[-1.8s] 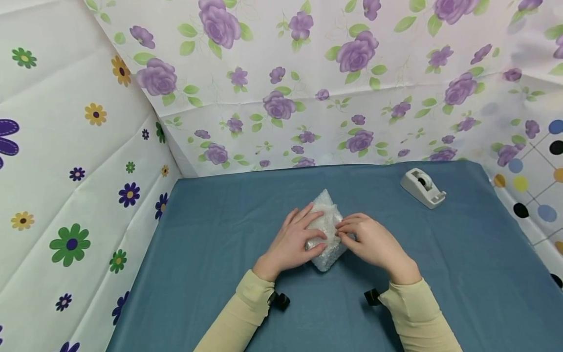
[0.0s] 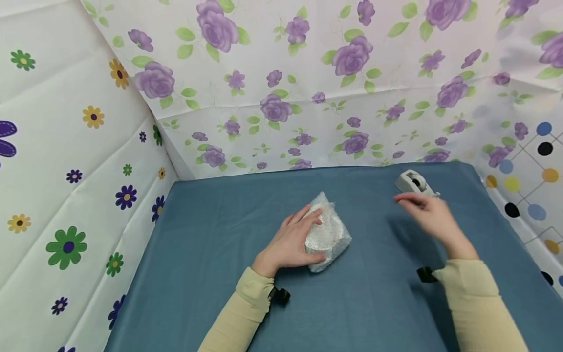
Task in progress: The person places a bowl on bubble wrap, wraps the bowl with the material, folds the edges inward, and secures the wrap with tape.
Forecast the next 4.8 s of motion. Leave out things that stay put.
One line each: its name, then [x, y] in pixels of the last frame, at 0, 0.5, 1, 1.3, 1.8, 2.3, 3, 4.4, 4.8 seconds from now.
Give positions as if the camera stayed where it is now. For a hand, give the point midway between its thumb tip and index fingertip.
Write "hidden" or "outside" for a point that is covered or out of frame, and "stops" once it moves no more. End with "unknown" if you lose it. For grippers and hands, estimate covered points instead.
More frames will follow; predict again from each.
strip of clear tape: hidden hidden hidden hidden hidden hidden [425, 185] [436, 189] [439, 191]
right hand: [389, 199] [428, 186] [423, 191] [422, 193] [422, 196] [423, 195] [426, 186] [433, 190] [438, 187]

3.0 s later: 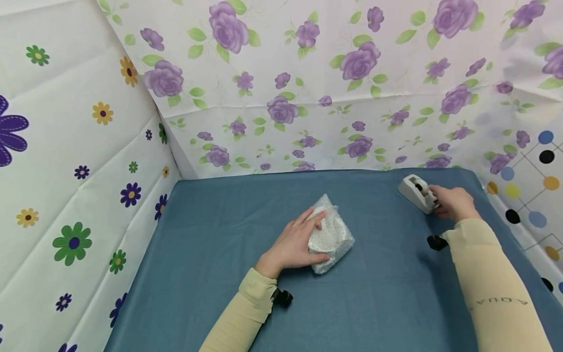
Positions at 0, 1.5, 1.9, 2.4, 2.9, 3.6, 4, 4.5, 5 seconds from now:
strip of clear tape: [428, 190] [438, 194] [441, 196] [441, 198] [447, 208] [444, 213] [450, 214] [450, 220] [409, 219]
right hand: [428, 191] [435, 195] [440, 192] [442, 195] [444, 207] [437, 212] [442, 211] [439, 219] [410, 222]

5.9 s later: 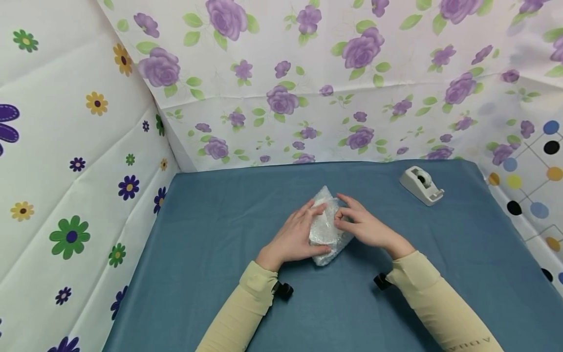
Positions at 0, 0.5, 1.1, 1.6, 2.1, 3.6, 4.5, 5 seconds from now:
left hand: [324, 225] [325, 237] [322, 241] [323, 241] [323, 241] [321, 242] [312, 230] [249, 202]
right hand: [331, 223] [331, 223] [331, 224] [333, 218] [336, 217] [341, 217] [358, 199] [369, 187]

